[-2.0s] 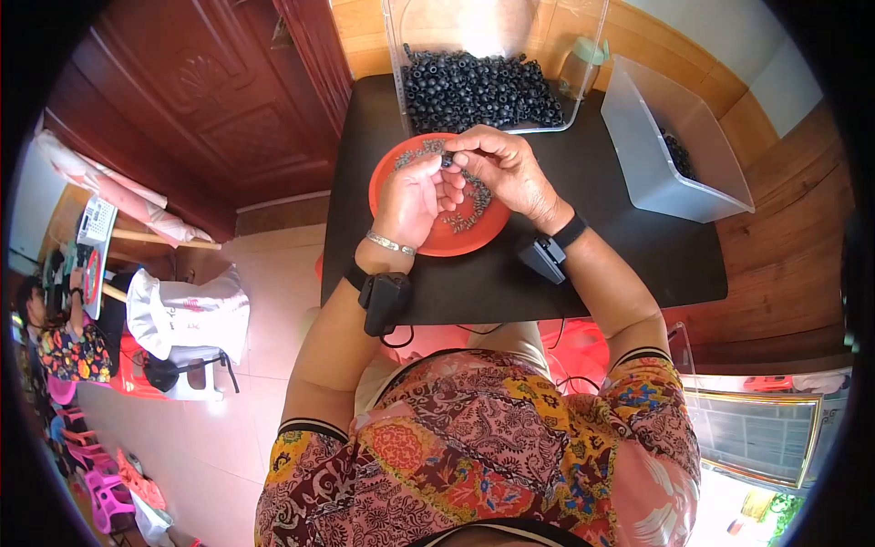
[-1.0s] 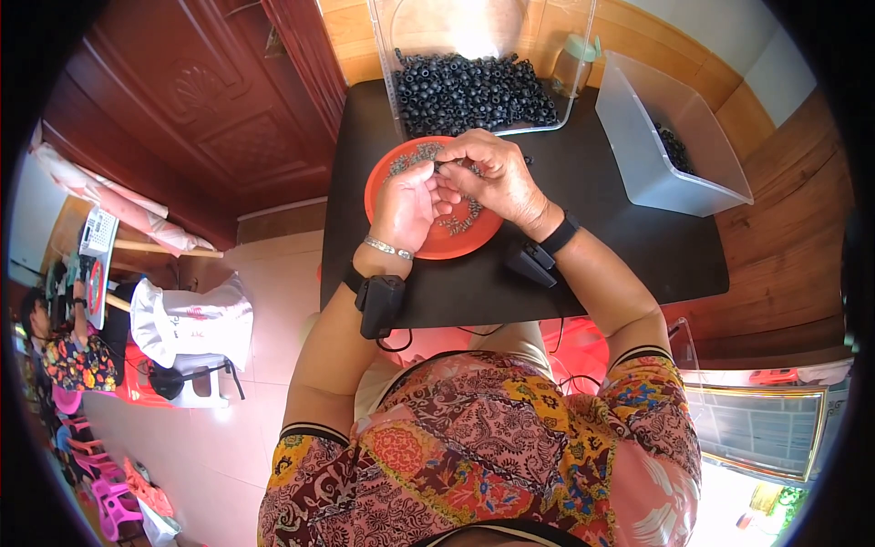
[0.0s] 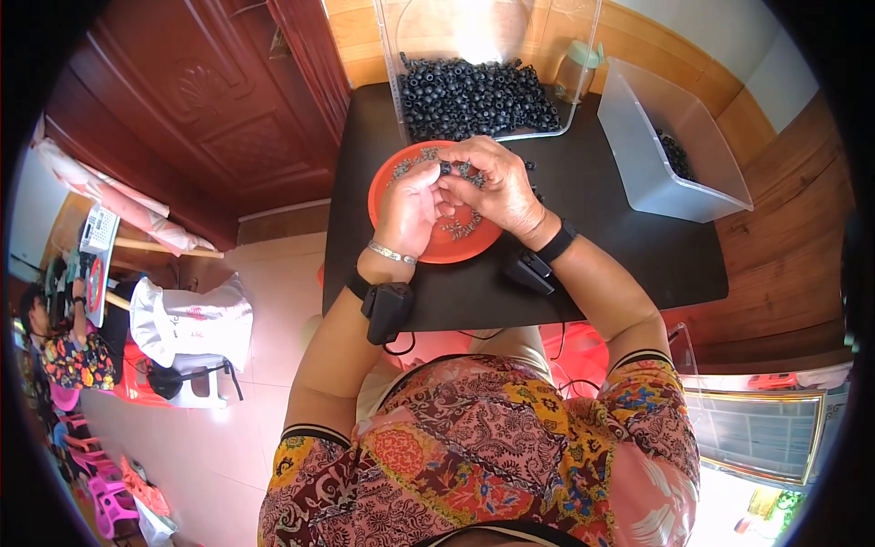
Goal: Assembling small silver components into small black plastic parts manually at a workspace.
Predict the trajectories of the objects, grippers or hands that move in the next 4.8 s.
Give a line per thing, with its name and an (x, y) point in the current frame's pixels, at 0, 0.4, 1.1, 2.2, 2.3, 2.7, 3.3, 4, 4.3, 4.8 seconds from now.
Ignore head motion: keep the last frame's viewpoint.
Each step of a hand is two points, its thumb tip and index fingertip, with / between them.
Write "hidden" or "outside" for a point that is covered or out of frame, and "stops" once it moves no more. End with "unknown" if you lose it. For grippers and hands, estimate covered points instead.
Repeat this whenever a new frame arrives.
bunch of black plastic parts: hidden hidden hidden hidden hidden hidden (456, 124) (460, 123) (486, 144) (521, 181)
right hand: (447, 180)/(442, 155) (450, 169)/(447, 158) (446, 175)/(447, 161) (448, 183)/(443, 161) (446, 183)/(441, 162) (444, 188)/(439, 168) (591, 88)/(588, 75) (462, 128)/(426, 117) (478, 141)/(449, 132) (517, 170)/(478, 154)

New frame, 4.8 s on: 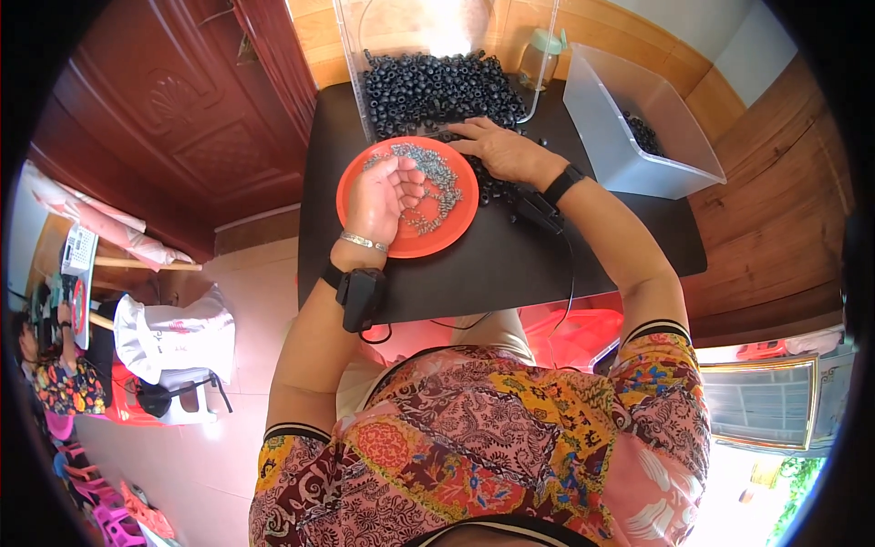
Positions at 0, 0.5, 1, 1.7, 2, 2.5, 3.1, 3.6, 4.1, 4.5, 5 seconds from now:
small black plastic part: hidden hidden hidden (423, 165) (420, 165) (402, 154) (385, 150) (385, 149) (394, 154) (401, 157) (421, 163)
left hand: (391, 158)/(410, 166) (387, 156)/(405, 165) (388, 156)/(406, 163) (409, 162)/(424, 164) (405, 161)/(423, 163) (393, 151)/(409, 158) (374, 149)/(395, 152) (373, 148)/(393, 152) unknown
right hand: (485, 159)/(446, 146) (506, 170)/(494, 160) (493, 189)/(490, 176) (426, 176)/(424, 159) (428, 174)/(429, 157) (432, 167)/(431, 157) (437, 193)/(426, 189) (438, 189)/(428, 183) (422, 210)/(418, 202) (435, 169)/(427, 163) (427, 156)/(423, 151)

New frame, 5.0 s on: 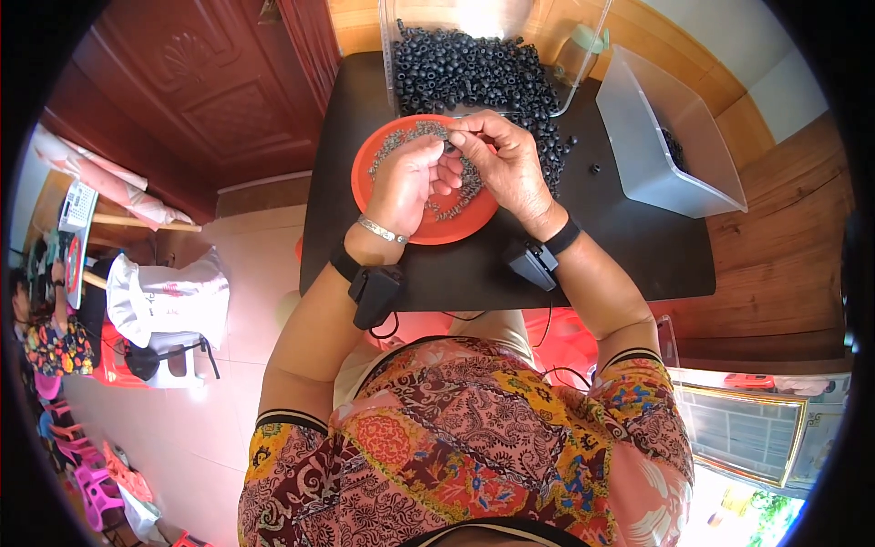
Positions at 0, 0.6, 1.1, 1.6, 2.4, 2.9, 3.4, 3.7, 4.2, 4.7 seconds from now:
small black plastic part: (447, 145) (435, 148) (421, 134) (397, 135) (411, 137) (431, 140) (447, 149) stops
small black plastic cap: hidden hidden hidden hidden hidden hidden (479, 132) (467, 137) (466, 139) (453, 147)
left hand: (434, 142)/(453, 148) (426, 140)/(445, 147) (409, 130)/(427, 141) (391, 133)/(406, 138) (399, 133)/(415, 143) (419, 134)/(435, 150) (434, 143)/(451, 157) stops
right hand: (456, 138)/(452, 132) (446, 149)/(446, 144) (522, 115)/(522, 108) (515, 144)/(513, 135) (509, 148)/(511, 144) (507, 152)/(507, 147) (483, 134)/(472, 126) (473, 140)/(460, 131) (474, 141)/(466, 131) (457, 162)/(453, 140)

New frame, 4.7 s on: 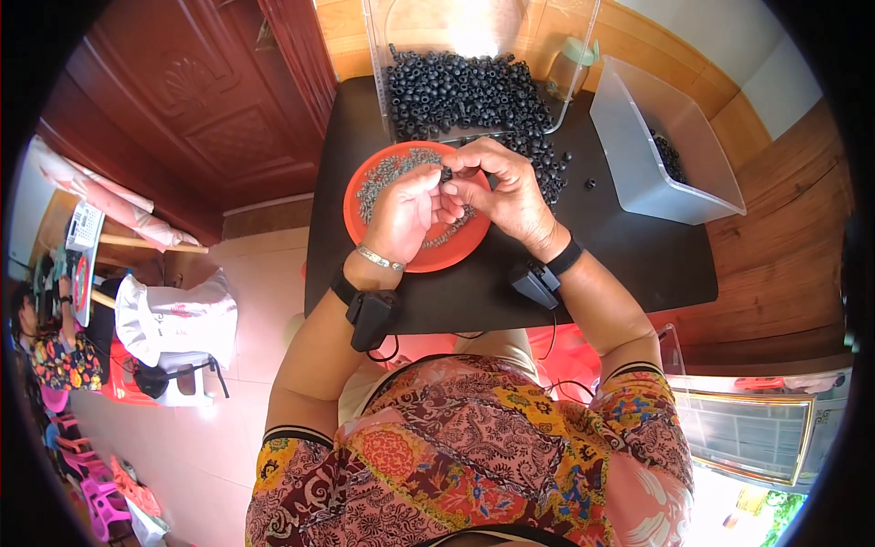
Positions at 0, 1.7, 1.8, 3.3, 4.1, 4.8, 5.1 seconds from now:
left hand: (432, 171)/(451, 178) (434, 172)/(453, 177) (434, 172)/(452, 178) (458, 181)/(483, 202) (448, 181)/(463, 206) (424, 161)/(443, 165) (418, 161)/(432, 160)
right hand: (451, 186)/(446, 165) (451, 182)/(454, 170) (451, 182)/(454, 170) (604, 111)/(605, 99) (497, 189)/(497, 177) (447, 178)/(444, 158) (433, 174)/(430, 155)

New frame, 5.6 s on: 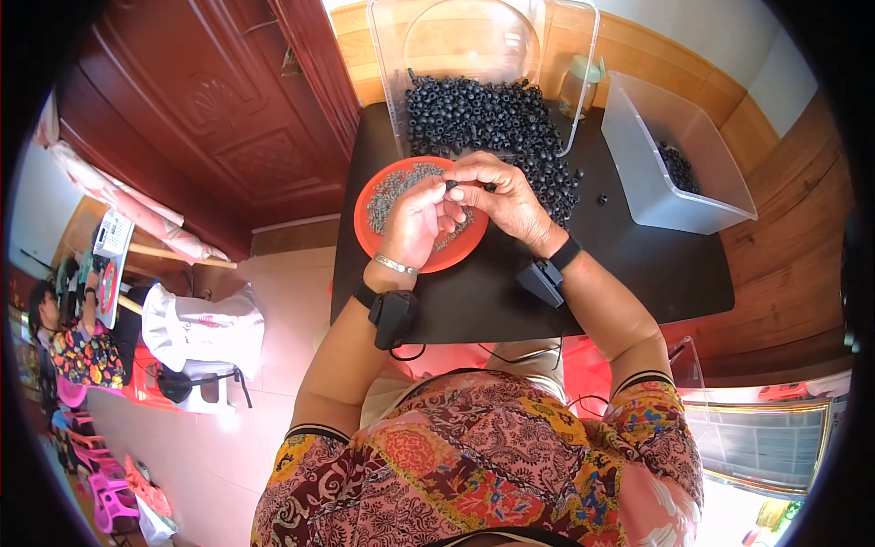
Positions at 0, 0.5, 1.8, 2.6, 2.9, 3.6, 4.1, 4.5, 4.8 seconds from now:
small black plastic part: (451, 186) (447, 183) (419, 173) (452, 188) (451, 191) (422, 176) (426, 176) (432, 180) (435, 181)
left hand: (437, 183)/(453, 184) (437, 179)/(451, 189) (408, 169)/(424, 175) (440, 188)/(459, 198) (441, 188)/(458, 194) (409, 172)/(430, 180) (412, 174)/(434, 180) (419, 178)/(439, 187) (424, 178)/(444, 189)
right hand: (457, 196)/(446, 179) (459, 186)/(453, 176) (452, 226)/(451, 224) (464, 172)/(457, 169) (454, 187)/(453, 178) (473, 185)/(466, 175) (461, 192)/(456, 183) (466, 178)/(458, 171) (460, 188)/(454, 180)

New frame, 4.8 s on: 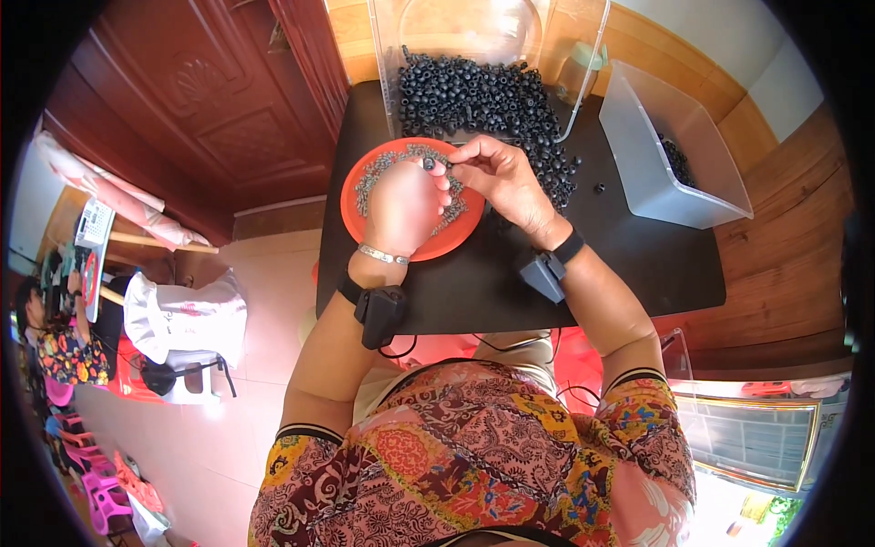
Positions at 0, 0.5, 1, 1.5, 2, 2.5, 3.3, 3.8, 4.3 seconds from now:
small black plastic part: (428, 163) (431, 163) (444, 171) (446, 173) (443, 174) (441, 170) (445, 174) (438, 176) (430, 178)
left hand: (416, 160)/(437, 172) (418, 158)/(439, 169) (430, 166)/(449, 178) (431, 170)/(452, 180) (429, 169)/(448, 179) (427, 165)/(445, 169) (426, 166)/(448, 168) (423, 169)/(442, 168) (416, 169)/(434, 169)
right hand: (455, 171)/(449, 163) (453, 172)/(443, 164) (462, 160)/(451, 152) (458, 172)/(445, 159) (453, 177)/(444, 163) (449, 188)/(444, 158) (444, 187)/(446, 162) (441, 186)/(441, 165) (437, 189)/(434, 172)

